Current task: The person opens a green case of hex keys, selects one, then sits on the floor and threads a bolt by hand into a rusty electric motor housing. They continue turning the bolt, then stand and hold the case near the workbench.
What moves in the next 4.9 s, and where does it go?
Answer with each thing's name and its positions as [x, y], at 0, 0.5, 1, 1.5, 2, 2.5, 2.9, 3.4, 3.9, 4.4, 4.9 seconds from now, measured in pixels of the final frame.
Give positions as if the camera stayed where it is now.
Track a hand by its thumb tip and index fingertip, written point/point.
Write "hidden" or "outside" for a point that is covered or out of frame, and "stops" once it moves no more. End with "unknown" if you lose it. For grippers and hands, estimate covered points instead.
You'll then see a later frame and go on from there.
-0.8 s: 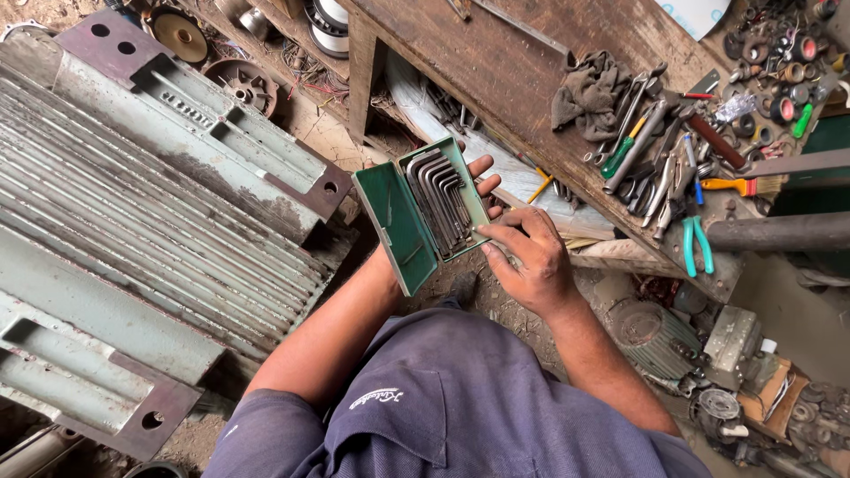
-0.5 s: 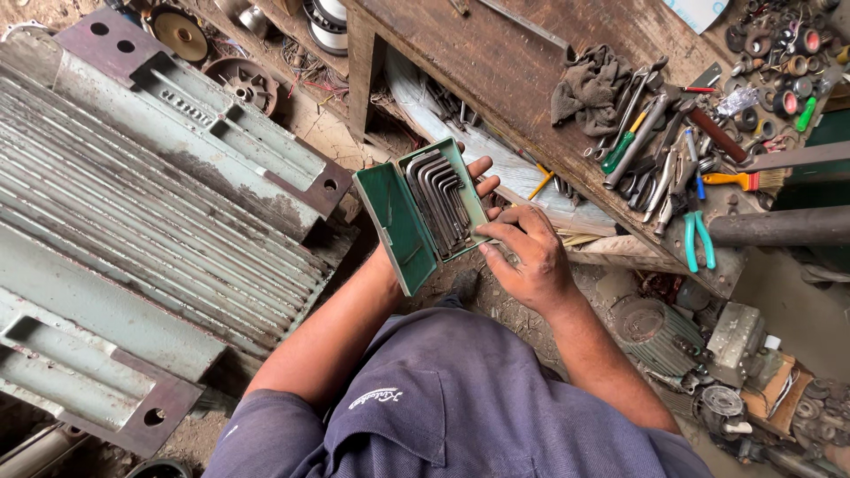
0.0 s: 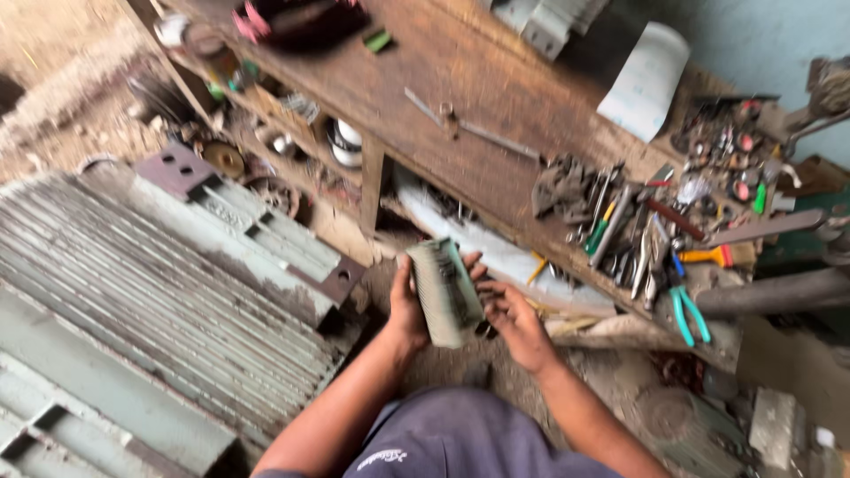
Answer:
green hex key case: [445, 292] [444, 313] [449, 317] [461, 326] [464, 332] [517, 327] [571, 346] [592, 359] [602, 367] [597, 365] [564, 360]
left hand: [402, 255]/[460, 243] [435, 294]/[449, 296] [450, 309]/[456, 302] [464, 318]/[470, 312] [468, 324]/[476, 316] [517, 302]/[528, 309] [577, 322]/[572, 289] [576, 326]/[577, 303] [589, 334]/[590, 310] [591, 335]/[591, 308] [565, 330]/[567, 306]
right hand: [488, 307]/[480, 285] [465, 306]/[452, 303] [472, 306]/[459, 307] [480, 317]/[486, 322] [485, 323]/[472, 327] [545, 350]/[541, 372] [598, 370]/[591, 391] [627, 405]/[598, 346] [630, 371]/[617, 339] [617, 364]/[604, 341] [582, 356]/[576, 343]

